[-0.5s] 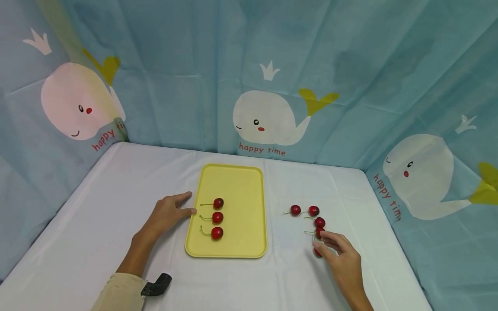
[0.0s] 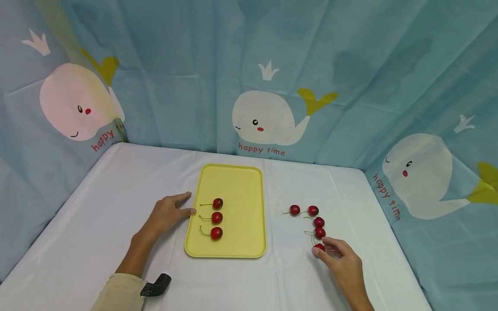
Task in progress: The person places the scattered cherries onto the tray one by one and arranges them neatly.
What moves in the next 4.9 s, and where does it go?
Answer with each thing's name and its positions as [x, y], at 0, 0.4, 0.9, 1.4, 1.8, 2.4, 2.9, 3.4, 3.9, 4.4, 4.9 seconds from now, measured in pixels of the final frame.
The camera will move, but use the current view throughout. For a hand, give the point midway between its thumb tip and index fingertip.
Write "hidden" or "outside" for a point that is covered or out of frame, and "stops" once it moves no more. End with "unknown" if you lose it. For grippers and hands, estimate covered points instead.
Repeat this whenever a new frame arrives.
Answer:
red cherry with stem: [319, 250] [319, 250] [319, 249] [317, 249] [313, 245] [305, 243] [294, 242] [283, 242] [272, 240] [262, 239] [254, 238]
right hand: [314, 245] [314, 250] [315, 252] [313, 250] [309, 246] [301, 245] [291, 244] [279, 246] [268, 244] [258, 244] [248, 242]

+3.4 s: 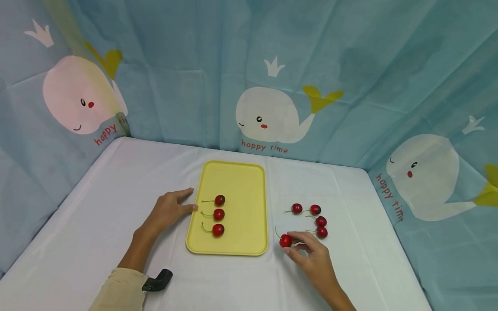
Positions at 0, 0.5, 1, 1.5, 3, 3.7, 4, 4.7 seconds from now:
red cherry with stem: [286, 241] [274, 239] [264, 237] [256, 236] [222, 243] [220, 245] stops
right hand: [281, 244] [270, 243] [259, 242] [250, 240] [216, 248] [212, 250] [212, 249] [222, 243]

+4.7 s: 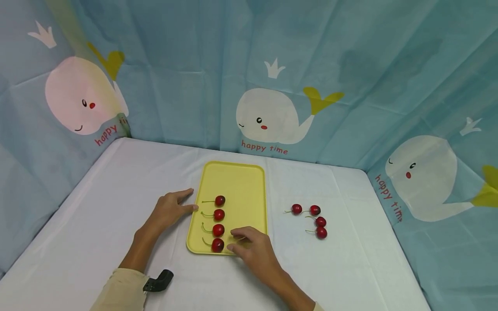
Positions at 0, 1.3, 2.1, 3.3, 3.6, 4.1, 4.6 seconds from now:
right hand: [223, 243] [271, 230] [304, 228] [319, 229] stops

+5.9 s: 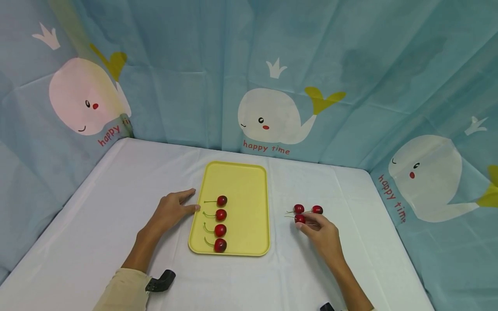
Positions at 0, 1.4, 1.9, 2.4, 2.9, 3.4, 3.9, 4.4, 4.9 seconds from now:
red cherry with stem: [300, 219] [274, 208] [264, 205] [255, 201] [252, 201] stops
right hand: [295, 221] [268, 210] [258, 206] [249, 202] [246, 202] [245, 201] [246, 201] [253, 202] [264, 202]

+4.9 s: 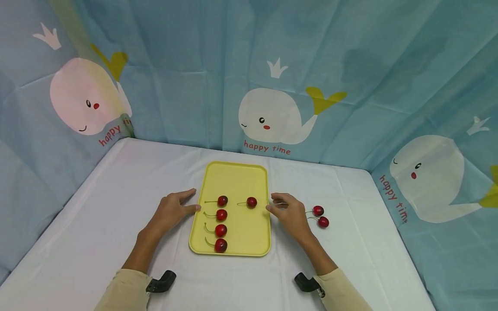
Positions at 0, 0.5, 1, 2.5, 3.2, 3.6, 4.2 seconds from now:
red cherry with stem: [300, 209] [300, 209] [300, 209] [298, 210] [294, 209] [289, 208] [276, 207]
right hand: [264, 202] [277, 203] [289, 204] [292, 212] [288, 209] [283, 208] [270, 208]

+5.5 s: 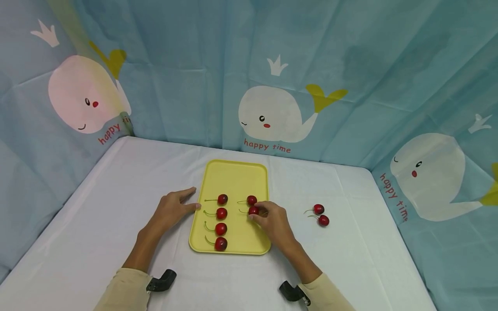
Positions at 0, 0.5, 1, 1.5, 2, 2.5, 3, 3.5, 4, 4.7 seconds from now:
right hand: [246, 213] [245, 214] [246, 214] [252, 212] [260, 212] [272, 212] [288, 212] [302, 214] [316, 215] [320, 218]

